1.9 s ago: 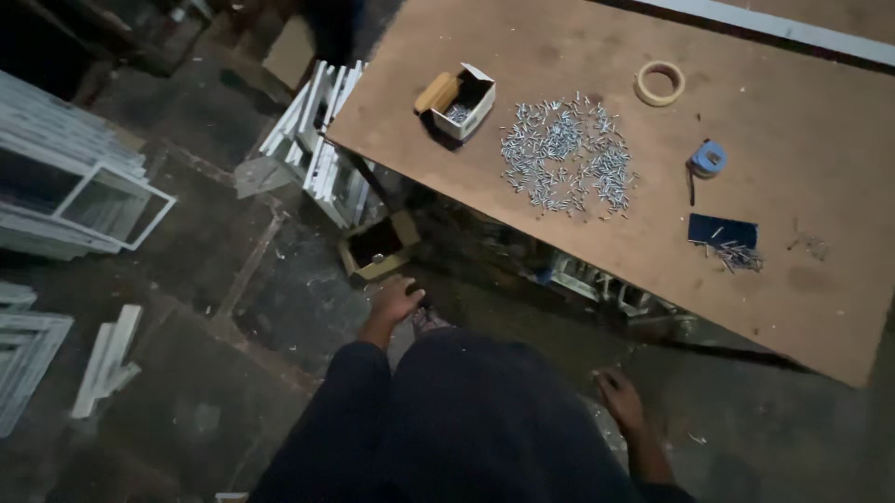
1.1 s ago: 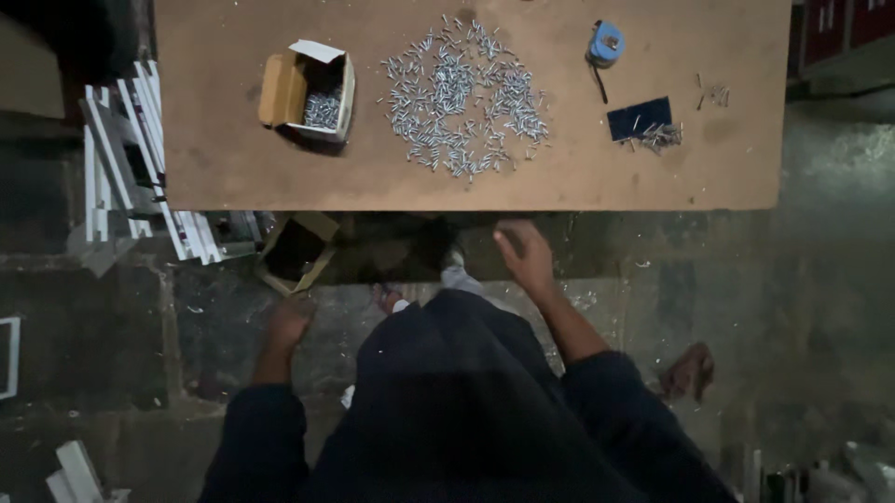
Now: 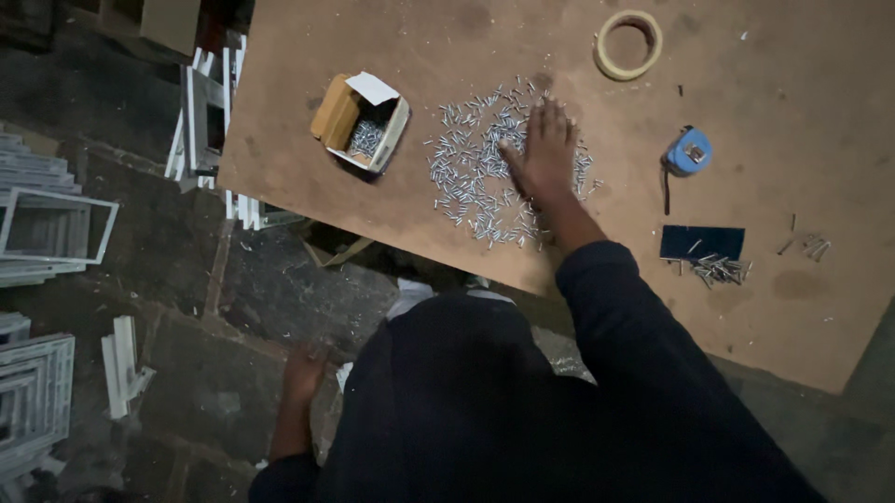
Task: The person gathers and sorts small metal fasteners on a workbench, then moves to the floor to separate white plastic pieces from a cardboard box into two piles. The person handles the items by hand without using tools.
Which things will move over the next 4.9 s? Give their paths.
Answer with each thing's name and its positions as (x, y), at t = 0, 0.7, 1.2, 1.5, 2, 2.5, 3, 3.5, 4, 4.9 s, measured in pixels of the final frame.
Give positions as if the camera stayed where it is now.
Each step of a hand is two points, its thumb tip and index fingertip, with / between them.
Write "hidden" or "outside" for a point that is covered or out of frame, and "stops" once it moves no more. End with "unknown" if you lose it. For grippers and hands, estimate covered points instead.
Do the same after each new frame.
left hand: (336, 338)/(317, 330) (339, 346)/(331, 339) (342, 351)/(329, 339) (337, 349)/(324, 348) (339, 351)/(316, 343) (337, 346)/(327, 339) (341, 354)/(326, 349) (348, 341)/(330, 331) (341, 350)/(329, 338) (346, 318)/(328, 304)
right hand: (500, 143)/(538, 103) (471, 162)/(491, 118) (482, 166)/(507, 120) (466, 192)/(485, 144) (465, 181)/(478, 140) (451, 173)/(461, 126) (477, 183)/(496, 139) (507, 204)/(537, 160) (488, 143)/(518, 98) (496, 198)/(522, 152)

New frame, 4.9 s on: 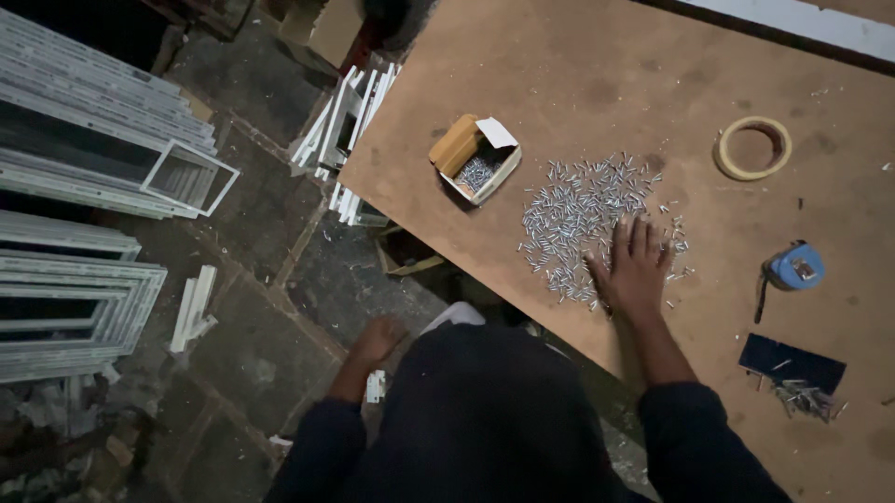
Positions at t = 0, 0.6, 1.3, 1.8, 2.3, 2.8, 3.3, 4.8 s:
pile of small silver screws: (594, 226) (613, 235) (615, 237) (616, 226) (612, 227) (612, 232) stops
left hand: (413, 327)/(400, 310) (555, 278)/(570, 264) (639, 261)/(658, 215) (617, 275)/(628, 231) (670, 293)/(680, 241) (618, 254)/(624, 208) (602, 242)/(615, 213) (623, 215)/(631, 209)
right hand: (587, 256)/(624, 220) (600, 334)/(635, 316) outside outside outside outside (601, 457)/(611, 459) (555, 473)/(570, 476)

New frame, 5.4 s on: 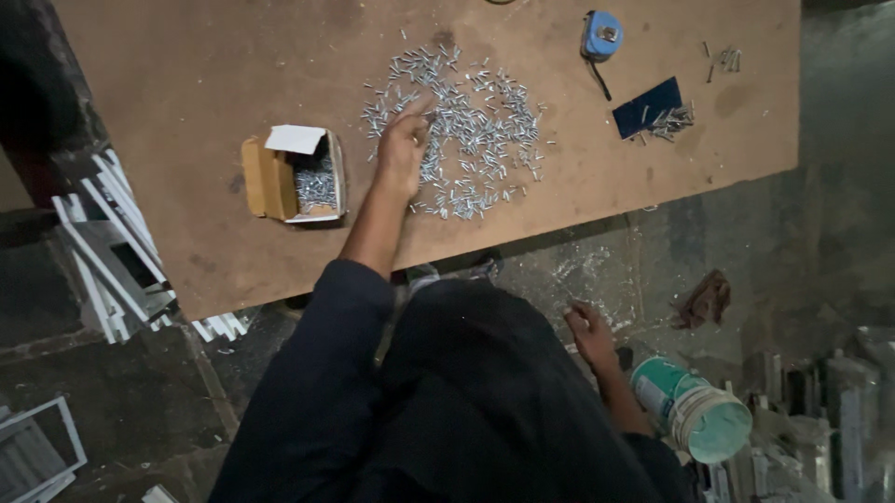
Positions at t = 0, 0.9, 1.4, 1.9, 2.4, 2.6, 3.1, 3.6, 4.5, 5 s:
left hand: (426, 114)/(433, 86) (449, 216)/(427, 187) (423, 307)/(397, 289) (424, 304)/(400, 282) (416, 310)/(396, 284) (422, 296)/(402, 276) (409, 208)/(393, 194) (401, 193)/(394, 191) (397, 251)/(388, 243) (421, 163)/(438, 158)
right hand: (566, 310)/(572, 298) (502, 181)/(504, 129) (416, 162)/(402, 113) (437, 196)/(415, 155) (430, 145)/(418, 137) (452, 136)/(443, 125) (505, 160)/(504, 152) (505, 177)/(499, 169) (459, 109)/(455, 109) (465, 164)/(459, 155)

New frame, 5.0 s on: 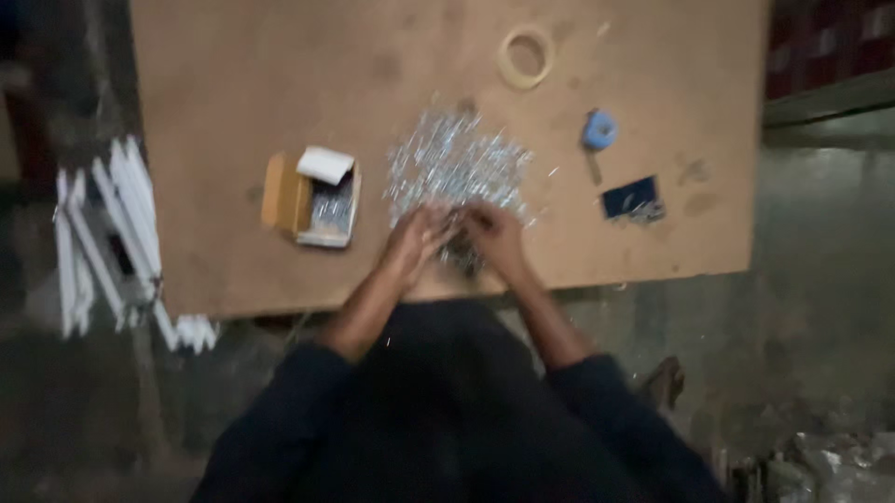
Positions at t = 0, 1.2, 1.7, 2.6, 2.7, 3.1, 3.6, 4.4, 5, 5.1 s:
handful of small silver screws: hidden hidden hidden (493, 247) (501, 245) (511, 253) (489, 253) (481, 245) (483, 232) (484, 227)
left hand: (425, 208)/(441, 207) (327, 205)/(331, 183) (340, 252)/(347, 235) (449, 204)/(460, 206) (445, 206)/(452, 204) (428, 238)/(429, 229) (419, 235)/(422, 227) (433, 230)/(434, 221) (462, 235)/(456, 222) (419, 229)/(414, 209)
right hand: (465, 216)/(461, 208) (478, 238)/(477, 235) (463, 192)/(465, 180) (503, 221)/(488, 215) (518, 224)/(496, 216) (527, 231)/(508, 232) (503, 229)/(479, 236) (490, 215)/(466, 227) (490, 202)/(469, 211) (487, 199)/(472, 208)

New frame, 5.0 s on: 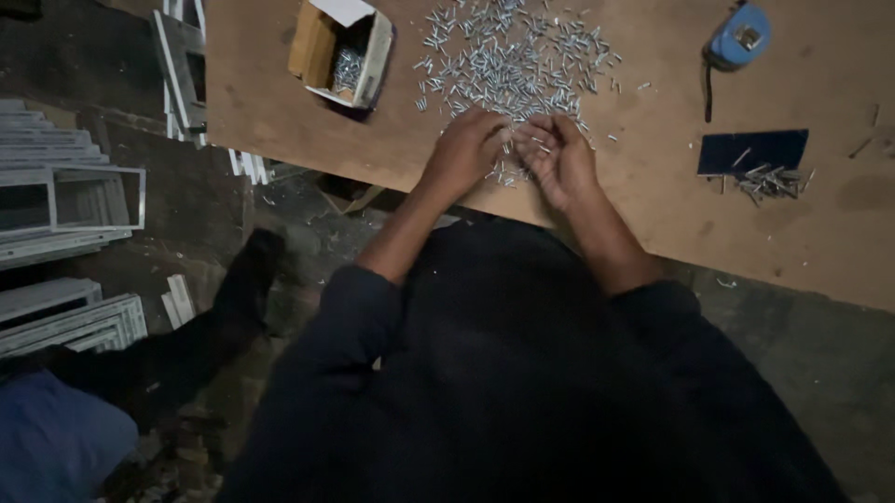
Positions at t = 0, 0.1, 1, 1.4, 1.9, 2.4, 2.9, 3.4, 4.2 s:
handful of small silver screws: (541, 147) (542, 140) (534, 146) (541, 156) (540, 160) (549, 174) (540, 182) (514, 180) hidden
left hand: (504, 139)/(503, 122) (456, 118)/(457, 92) (478, 113)/(477, 92) (450, 146)/(444, 129) (485, 143)/(482, 127) (456, 140)/(451, 132) (454, 142)/(445, 138) (479, 189)/(463, 155) (349, 418)/(350, 420)
right hand: (561, 111)/(532, 117) (558, 105)/(536, 113) (546, 109)/(528, 119) (553, 126)/(531, 133) (556, 130)/(532, 134) (565, 148)/(540, 153) (548, 157)/(528, 161) (495, 184)/(500, 162) (396, 110)/(420, 89)

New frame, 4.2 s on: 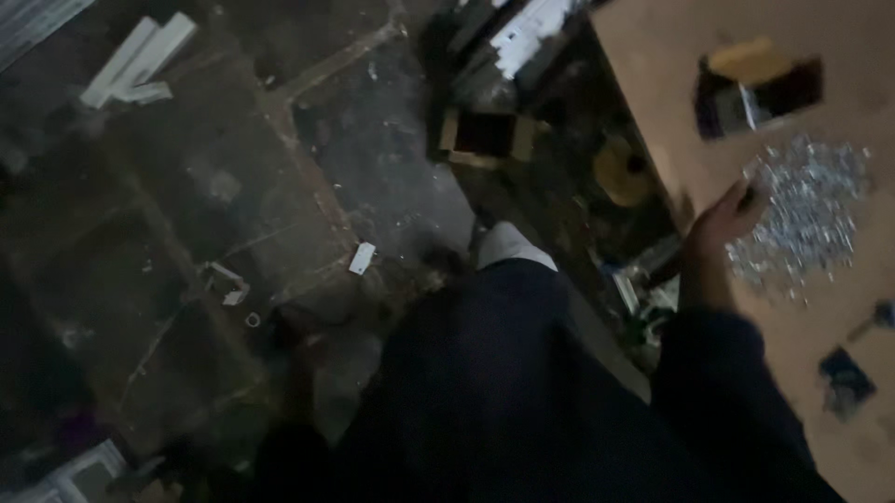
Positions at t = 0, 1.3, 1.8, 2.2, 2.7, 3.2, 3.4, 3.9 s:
left hand: (332, 324)/(321, 325) outside outside outside outside outside outside outside
right hand: (750, 167)/(763, 171) outside outside outside outside outside outside outside

